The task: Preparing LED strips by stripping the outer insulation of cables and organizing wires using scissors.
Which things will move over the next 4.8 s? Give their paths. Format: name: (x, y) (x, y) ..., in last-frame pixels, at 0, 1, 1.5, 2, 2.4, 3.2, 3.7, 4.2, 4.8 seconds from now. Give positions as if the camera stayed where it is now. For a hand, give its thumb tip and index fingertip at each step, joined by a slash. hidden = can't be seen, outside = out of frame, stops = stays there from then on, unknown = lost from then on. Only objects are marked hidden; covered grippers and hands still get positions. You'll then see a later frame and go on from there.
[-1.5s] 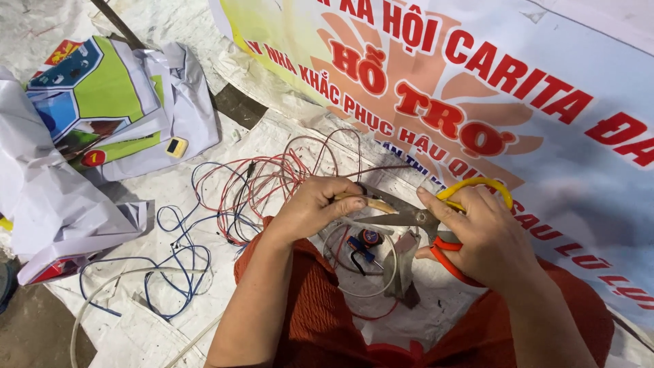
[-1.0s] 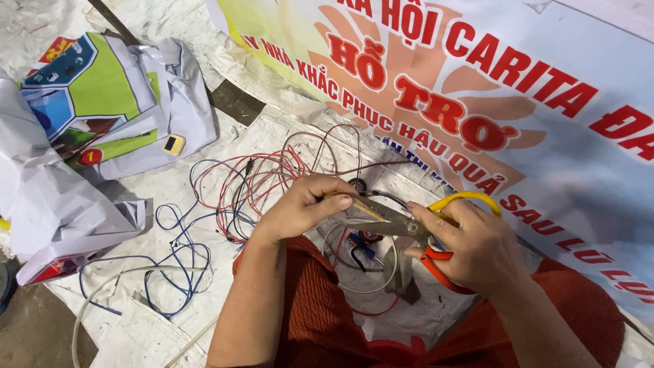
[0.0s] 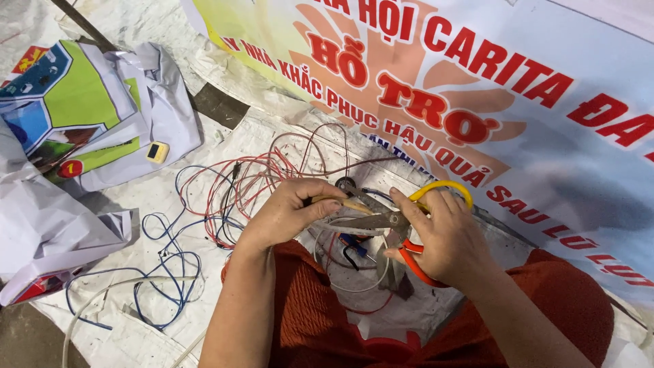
scissors with yellow and orange handles: (399, 220) (430, 200) (410, 214) (405, 218) (402, 221) (405, 221) (398, 227) stops
right hand: (389, 245)/(390, 190) (403, 239)/(418, 169) (402, 235)/(399, 186) (405, 234)/(398, 190) (403, 233)/(397, 195) (417, 223)/(404, 192) (416, 229)/(393, 199) (410, 235)/(391, 200) (409, 240)/(390, 203)

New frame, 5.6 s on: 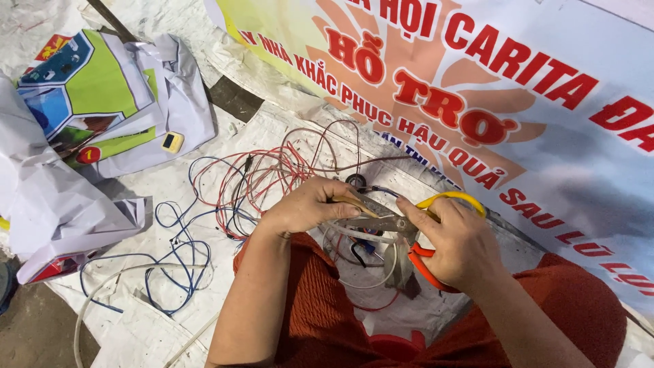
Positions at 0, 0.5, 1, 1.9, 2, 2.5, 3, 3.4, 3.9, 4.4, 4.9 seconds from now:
scissors with yellow and orange handles: (406, 226) (437, 209) (450, 215) (465, 171) (470, 168) (468, 172) (488, 168) (460, 192) (445, 217) (440, 221) (436, 223)
short yellowish LED strip piece: (356, 203) (360, 199) (362, 200) (406, 202) (410, 199) (416, 202) (422, 202) (395, 189) (385, 206) (383, 211) (382, 214)
left hand: (358, 213)/(360, 210) (353, 207)/(355, 209) (356, 209)/(357, 208) (406, 214)/(407, 194) (413, 212)/(412, 194) (432, 210)/(429, 200) (425, 219)/(425, 200) (384, 198)/(391, 189) (374, 213)/(380, 201) (373, 219)/(380, 205) (368, 222)/(376, 207)
right hand: (409, 238)/(397, 200) (414, 237)/(425, 178) (428, 232)/(429, 191) (437, 207)/(435, 170) (439, 203)/(440, 165) (433, 206)/(441, 166) (446, 197)/(456, 161) (431, 229)/(455, 169) (436, 242)/(443, 190) (433, 246)/(437, 193) (432, 247)/(434, 195)

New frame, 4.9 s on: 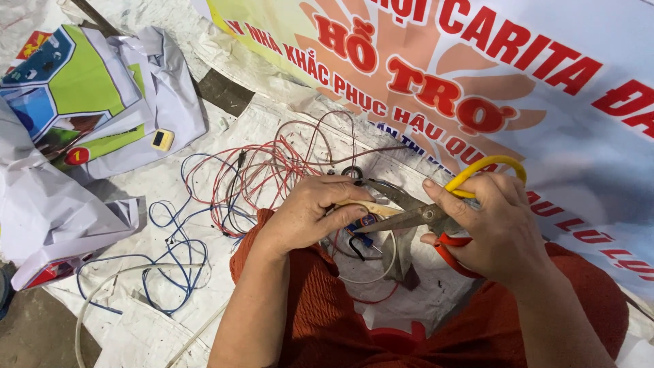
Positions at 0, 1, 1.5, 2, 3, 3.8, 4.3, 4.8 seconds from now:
scissors with yellow and orange handles: (431, 214) (432, 214) (432, 214) (430, 224) (430, 225) (420, 228) (413, 234) (416, 224)
short yellowish LED strip piece: (374, 208) (373, 204) (374, 205) (370, 211) (375, 211) (372, 213) (360, 214) (349, 205)
left hand: (360, 216)/(368, 200) (363, 215)/(370, 198) (362, 216)/(368, 199) (358, 219)/(366, 208) (366, 222)/(368, 212) (365, 217)/(365, 214) (359, 220)/(360, 215) (352, 219)/(355, 215)
right hand: (428, 238)/(428, 185) (427, 238)/(429, 185) (427, 237)/(430, 186) (440, 236)/(424, 197) (423, 247)/(419, 191) (421, 247)/(413, 201) (420, 245)/(404, 204) (418, 241)/(411, 201)

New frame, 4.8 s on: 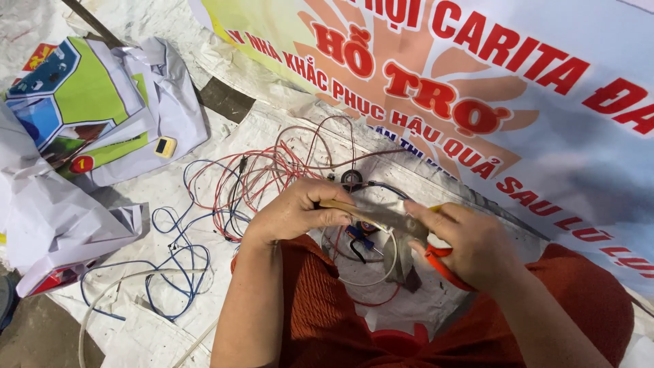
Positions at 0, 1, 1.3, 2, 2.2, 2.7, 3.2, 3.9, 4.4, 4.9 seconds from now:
scissors with yellow and orange handles: (414, 226) (458, 176) (465, 173) (452, 168) (457, 163) (462, 189) (432, 198) (421, 197) (415, 199) (409, 202)
short yellowish LED strip piece: (347, 208) (403, 213) (408, 211) (408, 217) (408, 210) (385, 182) (385, 184) (381, 182) stops
left hand: (350, 222)/(353, 218) (394, 223)/(398, 218) (400, 226)/(406, 215) (402, 225)/(410, 214) (400, 222)/(406, 207) (383, 199)/(384, 186) (380, 198)/(381, 187) (381, 195)/(380, 184) (385, 197)/(379, 187) (380, 195)/(377, 181)
right hand: (416, 243)/(408, 204) (432, 217)/(425, 175) (439, 211)/(429, 165) (437, 204)/(418, 165) (438, 197)/(425, 159) (429, 219)/(446, 169) (423, 229)/(417, 201) (424, 226)/(410, 217) (444, 198)/(393, 235) (446, 200)/(392, 240)

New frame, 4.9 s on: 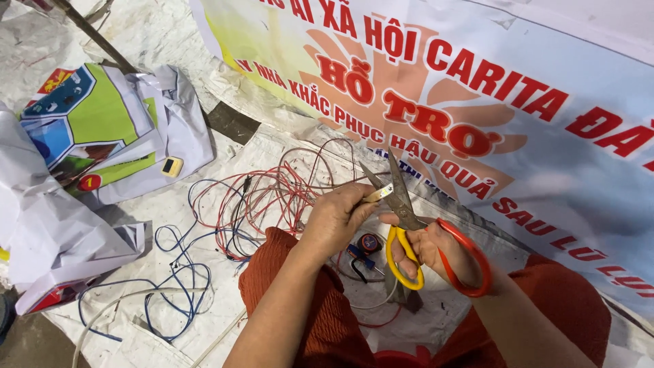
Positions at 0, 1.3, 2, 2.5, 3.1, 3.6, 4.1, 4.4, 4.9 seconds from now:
scissors with yellow and orange handles: (406, 216) (444, 185) (445, 187) (451, 186) (439, 212) (428, 227) (423, 237) (419, 232) (417, 235)
short yellowish LED strip piece: (377, 195) (405, 220) (406, 220) (408, 222) (384, 213) (375, 220) (369, 225) stops
left hand: (378, 208)/(376, 196) (399, 218)/(409, 206) (403, 220)/(412, 200) (408, 235)/(406, 218) (365, 213)/(373, 204) (358, 222)/(366, 213) (356, 228)/(360, 225) (357, 226)/(360, 226) (354, 225)/(360, 220)
right hand: (440, 213)/(390, 253) (425, 224)/(424, 188) (421, 223)/(422, 185) (428, 218)/(428, 186) (435, 252)/(437, 190) (433, 250)/(427, 207) (427, 246)/(418, 214) (420, 249)/(416, 210) (419, 263)/(414, 209)

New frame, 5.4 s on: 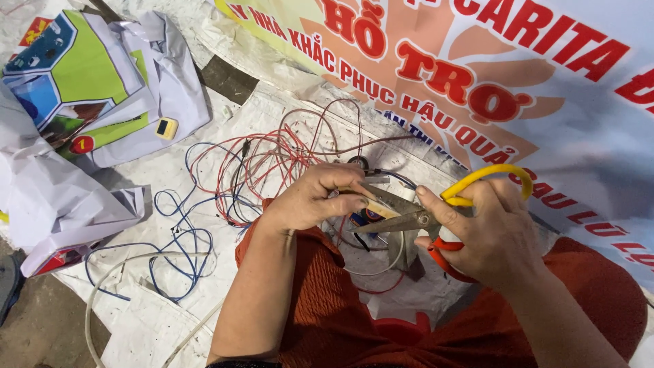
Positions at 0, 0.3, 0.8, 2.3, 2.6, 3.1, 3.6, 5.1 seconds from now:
scissors with yellow and orange handles: (427, 220) (424, 224) (421, 224) (420, 221) (421, 219) (417, 218) (476, 175) (450, 187)
short yellowish LED strip piece: (374, 206) (373, 209) (370, 200) (372, 200) (377, 204) (371, 201) (404, 201) (417, 187)
left hand: (360, 206)/(366, 204) (359, 207)/(364, 206) (356, 204)/(365, 196) (363, 186)/(363, 201) (371, 191)/(365, 205) (365, 188)/(362, 204) (384, 206)/(389, 203) (415, 203)/(407, 198)
right hand: (420, 239)/(422, 192) (414, 240)/(418, 195) (411, 244)/(415, 198) (426, 234)/(412, 192) (416, 238)/(410, 184) (424, 228)/(412, 193) (440, 213)/(439, 159) (439, 192)/(451, 156)

